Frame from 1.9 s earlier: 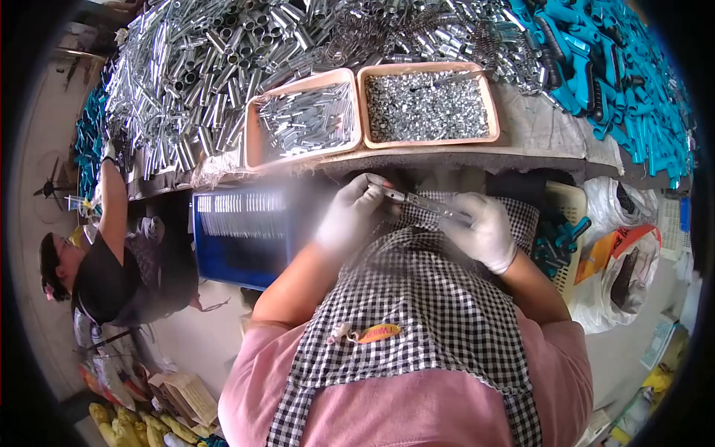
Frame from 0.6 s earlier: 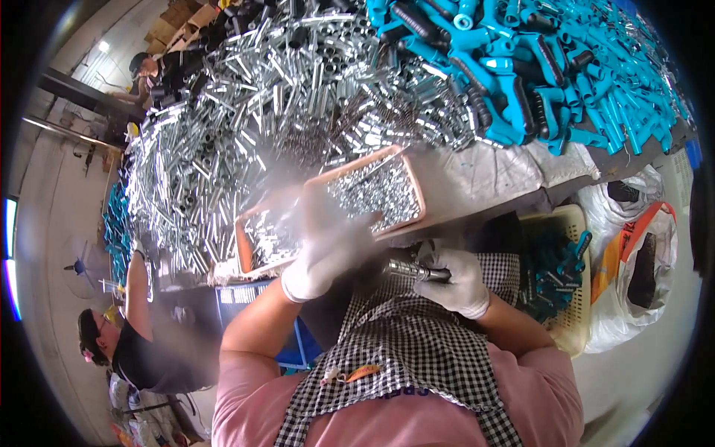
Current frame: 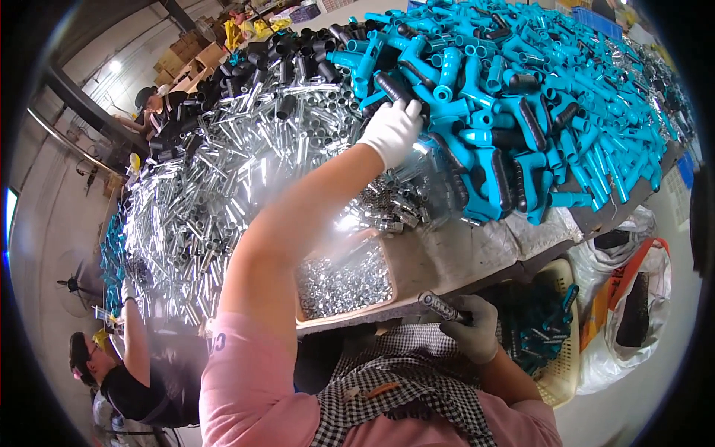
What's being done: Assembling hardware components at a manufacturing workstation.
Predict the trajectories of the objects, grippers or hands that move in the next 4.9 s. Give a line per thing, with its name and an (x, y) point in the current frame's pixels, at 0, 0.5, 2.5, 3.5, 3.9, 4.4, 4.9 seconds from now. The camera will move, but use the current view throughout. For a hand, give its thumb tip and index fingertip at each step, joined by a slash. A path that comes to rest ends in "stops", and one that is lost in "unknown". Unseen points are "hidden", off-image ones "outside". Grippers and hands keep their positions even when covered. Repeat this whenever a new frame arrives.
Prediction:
metal valve tube with rod: (444, 307) (432, 312) hidden (333, 353) hidden hidden hidden
teal slotted plastic sleeve: hidden hidden (339, 366) (337, 353) (343, 360) (352, 359) (349, 365)
left hand: (409, 137)/(412, 125) (401, 148)/(405, 129) (327, 376)/(327, 356) (279, 288)/(282, 275) (318, 353)/(317, 347) (332, 360)/(334, 359) (331, 368)/(329, 361)
right hand: (440, 326)/(443, 305) (434, 335)/(438, 317) (334, 384)/(336, 360) (345, 372)/(353, 361) (345, 371)/(350, 356) (348, 370)/(354, 354) (346, 379)/(353, 362)

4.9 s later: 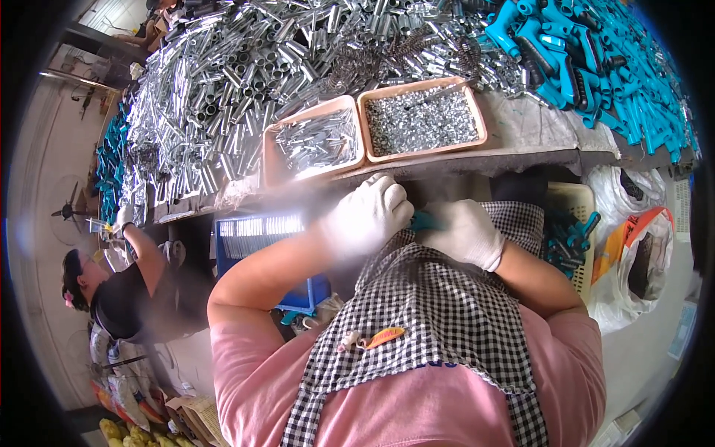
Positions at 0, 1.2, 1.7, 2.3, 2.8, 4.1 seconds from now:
teal slotted plastic sleeve: (422, 221) (477, 184) (451, 195) (534, 149) (534, 153) (435, 206)
left hand: (399, 225)/(400, 215) (457, 213)/(450, 202) (442, 207)/(421, 200) (437, 198)/(428, 171) (443, 208)/(441, 195) (419, 158)/(409, 134)
right hand: (417, 239)/(423, 221) (508, 198)/(446, 211) (472, 208)/(431, 226) (542, 179)/(552, 155) (543, 183)/(547, 164) (462, 235)/(456, 199)

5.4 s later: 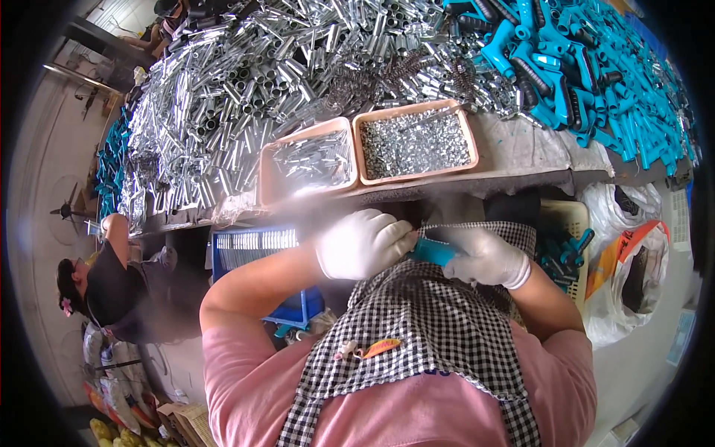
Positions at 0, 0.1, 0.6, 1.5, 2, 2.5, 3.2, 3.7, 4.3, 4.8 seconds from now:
teal slotted plastic sleeve: (431, 251) (432, 253) (450, 190) (439, 221) (435, 233) (475, 140) (458, 170) (405, 235) (402, 262) (394, 208)
black plastic collar: hidden hidden hidden hidden hidden hidden (386, 81) (392, 196) (400, 285) (411, 258)
left hand: (395, 252)/(412, 232) (394, 255)/(410, 236) (396, 154)/(383, 146) (423, 217)/(416, 206) (417, 238)/(424, 199) (377, 0)/outside (374, 91)/(386, 59) (367, 186)/(397, 165) (419, 236)/(421, 234) (416, 224)/(407, 223)
right hand: (443, 272)/(429, 233) (442, 273)/(428, 221) (468, 222)/(453, 186) (459, 229)/(425, 207) (448, 253)/(424, 218) (494, 171)/(473, 155) (494, 199)/(450, 173) (414, 252)/(393, 246) (469, 134)/(469, 122) (467, 72)/(472, 73)

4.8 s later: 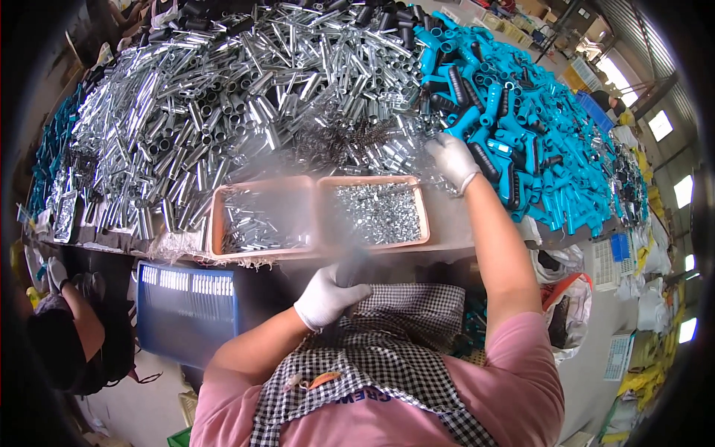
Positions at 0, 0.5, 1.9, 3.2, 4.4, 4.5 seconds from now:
black plastic collar: (360, 320) (367, 298) (353, 274) (345, 273) (353, 297) (337, 281)
teal pistol-grip handle: (463, 124) (463, 124) (478, 188) (403, 272) (401, 283) (388, 261)
left hand: (369, 290)/(359, 288) (360, 308)/(352, 287) (355, 293)/(344, 272) (324, 288)/(323, 276) (348, 316)/(346, 303) (347, 312)/(344, 298)
right hand: (427, 149)/(430, 150) (404, 292)/(403, 285) (481, 196)/(461, 173) (430, 319)/(428, 261) (431, 252)/(416, 227) (428, 272)/(412, 244)

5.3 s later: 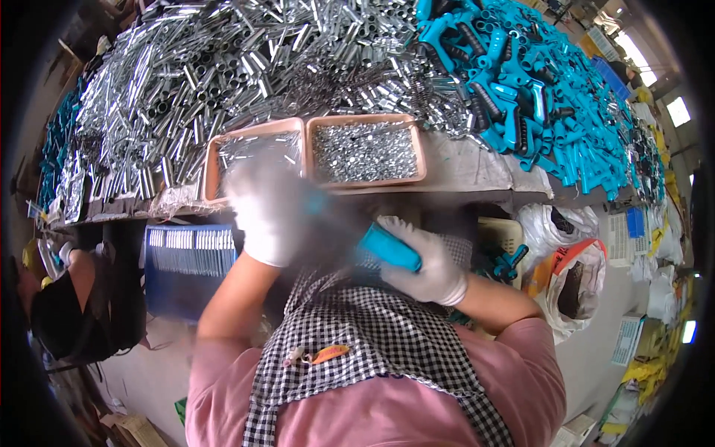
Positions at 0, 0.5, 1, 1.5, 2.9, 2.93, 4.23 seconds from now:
metal valve tube with rod: hidden (331, 191) (363, 231) (370, 250) (366, 259) stops
teal pistol-grip handle: (390, 247) (298, 276) (267, 265) (243, 254) (251, 276) stops
short metal nozzle tip: hidden hidden (450, 177) (400, 249) (396, 251) (397, 250) (388, 259)
left hand: (302, 192)/(291, 157) (336, 212)/(341, 209) (359, 249)/(360, 247) (358, 269)/(352, 245) (357, 280)/(349, 257) stops
right hand: (380, 279)/(375, 226) (458, 137)/(451, 126) (434, 187)/(435, 174) (392, 246)/(388, 244) (393, 256)/(394, 241) (395, 259)/(398, 245) (381, 271)/(387, 254)

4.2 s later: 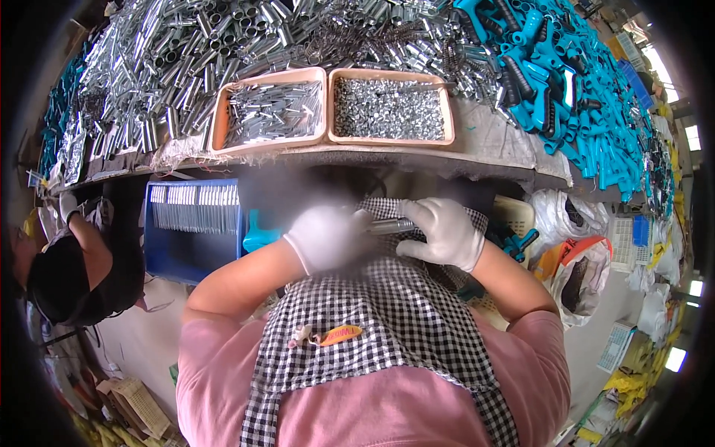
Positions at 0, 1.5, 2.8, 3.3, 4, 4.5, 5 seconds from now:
metal valve tube with rod: (381, 227) hidden hidden hidden hidden (505, 215) hidden
teal slotted plastic sleeve: hidden hidden hidden hidden (369, 203) (517, 231) hidden
black plastic collar: hidden hidden hidden hidden (381, 218) (530, 249) hidden
teal pistol-grip handle: (257, 234) (412, 219) hidden hidden (403, 244) (544, 277) hidden
short metal nozzle tip: (407, 225) hidden hidden hidden hidden (499, 205) hidden
left hand: (371, 249)/(366, 224) (402, 202)/(408, 210) (376, 217)/(375, 213) (365, 220)/(361, 219) (361, 169)/(373, 174) (422, 207)/(422, 199) (399, 235)/(407, 228)
right hand: (398, 236)/(406, 219) (402, 220)/(402, 224) (356, 189)/(349, 191) (344, 194)/(340, 190) (427, 259)/(426, 214) (536, 276)/(536, 262) (483, 248)/(484, 245)

